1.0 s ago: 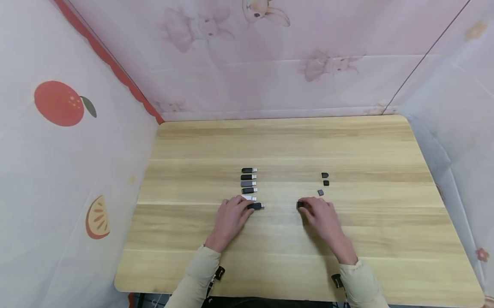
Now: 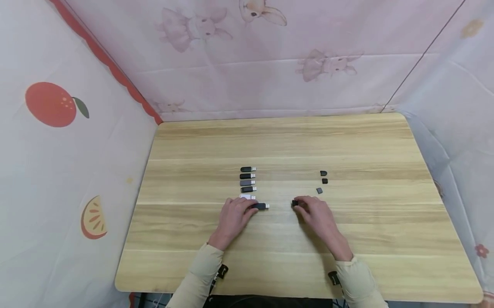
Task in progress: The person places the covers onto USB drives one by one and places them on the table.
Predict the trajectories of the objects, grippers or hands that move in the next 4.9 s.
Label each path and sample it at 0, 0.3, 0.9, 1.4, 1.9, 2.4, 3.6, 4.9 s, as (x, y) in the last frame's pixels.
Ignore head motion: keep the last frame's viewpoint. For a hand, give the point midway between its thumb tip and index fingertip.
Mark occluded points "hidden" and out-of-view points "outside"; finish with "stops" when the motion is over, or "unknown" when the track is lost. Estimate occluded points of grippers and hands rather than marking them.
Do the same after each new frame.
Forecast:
dark gray USB drive: (261, 206) (263, 206) (266, 207) (269, 208) (272, 209) (274, 210) stops
dark gray USB cap: (295, 203) (293, 203) (291, 205) (288, 207) (286, 210) (286, 210) (283, 211) (282, 214)
left hand: (255, 205) (256, 205) (259, 207) (263, 208) (265, 209) (267, 210) stops
right hand: (291, 204) (289, 203) (286, 206) (283, 209) (282, 210) (281, 211) (278, 212) (277, 215)

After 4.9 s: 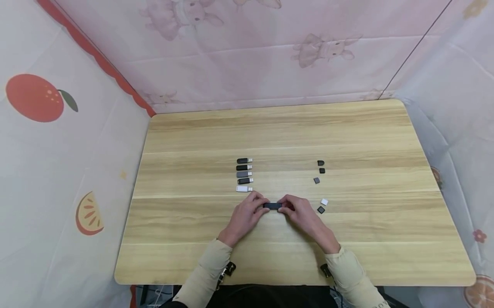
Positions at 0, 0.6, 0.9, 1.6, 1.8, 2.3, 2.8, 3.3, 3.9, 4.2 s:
left hand: (266, 206) (267, 207) (267, 207) (254, 197) (245, 192) (239, 189) stops
right hand: (275, 207) (274, 207) (275, 207) (275, 205) (275, 204) (278, 199) (297, 194) (322, 199) (319, 203) unknown

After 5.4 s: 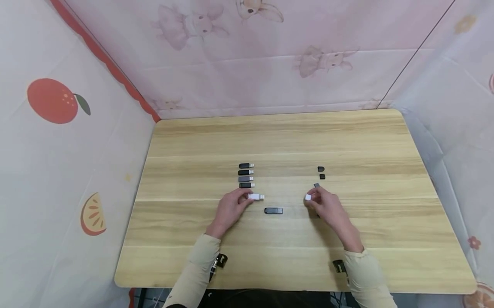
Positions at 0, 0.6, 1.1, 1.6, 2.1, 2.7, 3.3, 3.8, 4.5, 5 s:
white USB drive: (255, 197) (260, 197) (263, 197) (266, 198) (268, 198) stops
white USB cap: (308, 198) (296, 196) (289, 198) (285, 198) (281, 199) stops
left hand: (250, 197) (253, 196) (256, 197) (259, 198) (261, 199) (262, 199) stops
right hand: (304, 198) (292, 199) (285, 199) (280, 200) (277, 201) stops

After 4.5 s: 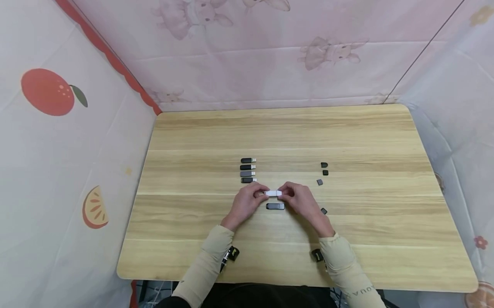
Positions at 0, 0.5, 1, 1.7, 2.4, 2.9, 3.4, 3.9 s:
left hand: (265, 194) (267, 196) (267, 195) (263, 192) (247, 184) (243, 182) stops
right hand: (275, 195) (277, 196) (277, 196) (277, 193) (279, 190) (283, 189) (292, 184) (311, 172)

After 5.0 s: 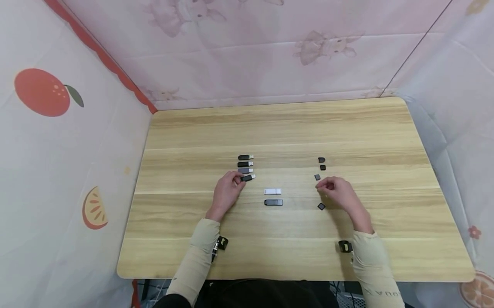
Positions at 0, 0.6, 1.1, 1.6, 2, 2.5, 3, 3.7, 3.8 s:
black USB drive: (248, 178) (248, 179) (248, 179) (250, 181) (253, 182) (257, 183) (262, 183) (266, 184) (267, 184)
black USB cap: (321, 206) (321, 206) (320, 205) (318, 199) (310, 191) (297, 188) (290, 184) (285, 184) (284, 184)
left hand: (241, 180) (242, 180) (242, 180) (243, 182) (246, 183) (250, 185) (254, 185) (259, 186) (259, 185)
right hand: (315, 188) (321, 205) (317, 207) (313, 201) (305, 193) (294, 189) (286, 186) (280, 187) (280, 186)

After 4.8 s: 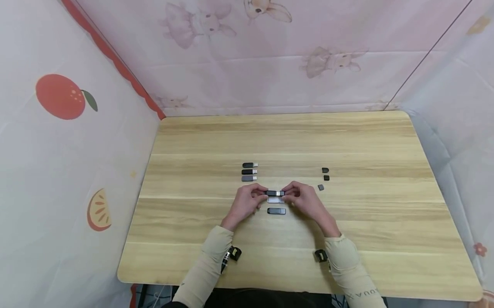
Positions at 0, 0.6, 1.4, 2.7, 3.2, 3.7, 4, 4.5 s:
left hand: (265, 194) (266, 194) (269, 191) (268, 191) (268, 191) (255, 182) (245, 180) (243, 178)
right hand: (278, 196) (277, 196) (278, 192) (278, 191) (279, 192) (280, 188) (283, 189) (296, 186)

